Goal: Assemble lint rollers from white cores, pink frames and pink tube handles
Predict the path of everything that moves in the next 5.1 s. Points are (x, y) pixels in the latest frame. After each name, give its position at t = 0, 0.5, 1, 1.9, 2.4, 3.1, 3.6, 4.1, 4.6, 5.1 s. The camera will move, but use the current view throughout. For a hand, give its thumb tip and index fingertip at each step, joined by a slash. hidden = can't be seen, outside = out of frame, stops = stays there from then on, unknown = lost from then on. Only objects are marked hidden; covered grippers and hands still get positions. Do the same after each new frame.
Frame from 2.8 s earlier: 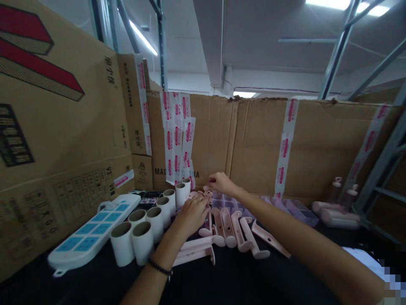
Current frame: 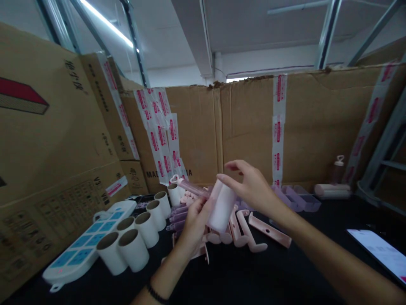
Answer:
pink roller frame with tube handle: (210, 200) (203, 205) (193, 196) (197, 196) (199, 197) (234, 256) (233, 225) (235, 214) (246, 242) (266, 257)
white roller core: (221, 208) (217, 208) (204, 197) (207, 199) (208, 200) (229, 280) (228, 241) (224, 222) (232, 231) (253, 255)
translucent purple roller cover: (224, 208) (223, 209) (320, 168) (323, 194) (310, 196) (319, 200) stops
left hand: (215, 198)/(217, 196) (203, 194)/(204, 195) (193, 187)/(195, 186) (196, 189)/(198, 186) (200, 188)/(200, 187) (242, 249)/(237, 250) (224, 205)/(226, 204) (226, 209)/(223, 197) (246, 232)/(238, 212) (271, 267)/(260, 231)
right hand: (218, 180)/(222, 173) (217, 201)/(216, 192) (318, 168)/(332, 156) (324, 197)/(331, 194) (318, 197)/(324, 195) (234, 214)/(233, 220) (243, 190)/(242, 192) (257, 202)/(255, 202) (289, 250)/(282, 263) (276, 260)/(260, 254)

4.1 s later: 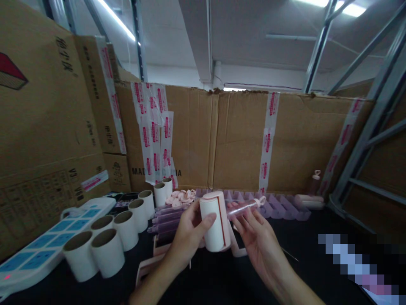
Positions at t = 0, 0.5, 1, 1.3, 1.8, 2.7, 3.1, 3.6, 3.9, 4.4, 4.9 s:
pink roller frame with tube handle: (225, 216) (235, 245) (255, 261) (258, 264) (256, 264) (239, 258) (238, 259) (231, 256) (223, 258) (238, 301) outside
white roller core: (213, 224) (221, 234) (239, 259) (243, 255) (240, 259) (225, 242) (224, 238) (219, 230) (211, 230) (199, 219) (200, 219)
left hand: (214, 212)/(212, 200) (232, 235)/(225, 215) (254, 271)/(246, 234) (253, 271)/(252, 242) (252, 273)/(249, 241) (234, 241)/(236, 219) (232, 239)/(234, 216) (230, 231)/(228, 213) (218, 217)/(215, 205) (201, 201)/(200, 196) (202, 201)/(201, 194)
right hand: (245, 207)/(242, 207) (272, 253)/(264, 267) (258, 264)/(244, 257) (268, 270)/(254, 264) (267, 268)/(260, 269) (232, 236)/(239, 235) (228, 232)/(239, 236) (226, 225)/(234, 219) (229, 218)/(235, 214) (217, 255)/(227, 260) (206, 267)/(209, 261)

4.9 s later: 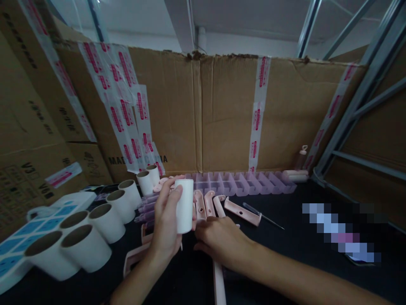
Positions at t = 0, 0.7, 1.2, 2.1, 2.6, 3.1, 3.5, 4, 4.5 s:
pink roller frame with tube handle: (219, 281) (217, 273) stops
white roller core: (184, 206) (201, 215) (206, 218) (202, 213) (196, 218) (165, 198) (175, 193) stops
round pink end cap: hidden (213, 199) (217, 208) (206, 174) (162, 180) hidden hidden hidden hidden
left hand: (184, 187)/(184, 179) (211, 203)/(206, 193) (218, 219)/(218, 208) (212, 210)/(212, 198) (201, 204)/(202, 194) (149, 183)/(156, 184) (166, 181)/(168, 182) (168, 182)/(168, 182) (169, 184)/(166, 188)
right hand: (195, 250)/(199, 243) (222, 204)/(209, 199) (226, 218)/(208, 206) (205, 172)/(203, 169) (156, 173)/(160, 171) (190, 179)/(189, 179) (192, 203)/(187, 187) (195, 203)/(187, 187) (197, 206)/(188, 186)

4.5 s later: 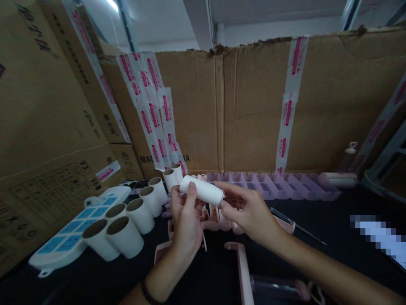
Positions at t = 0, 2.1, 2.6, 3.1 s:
white roller core: (202, 191) (85, 281) (92, 272) (96, 267)
left hand: (194, 182)/(190, 186) (97, 272)/(75, 264) (103, 269)/(74, 267) (184, 285)/(185, 289)

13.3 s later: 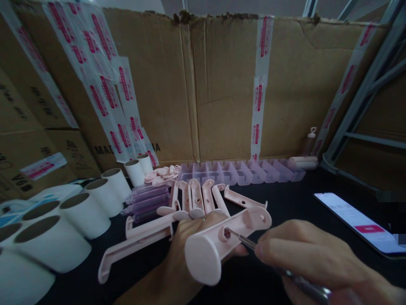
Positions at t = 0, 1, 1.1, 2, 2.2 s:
pink roller frame with tube handle: hidden (215, 214) (217, 216) (206, 205) (207, 205)

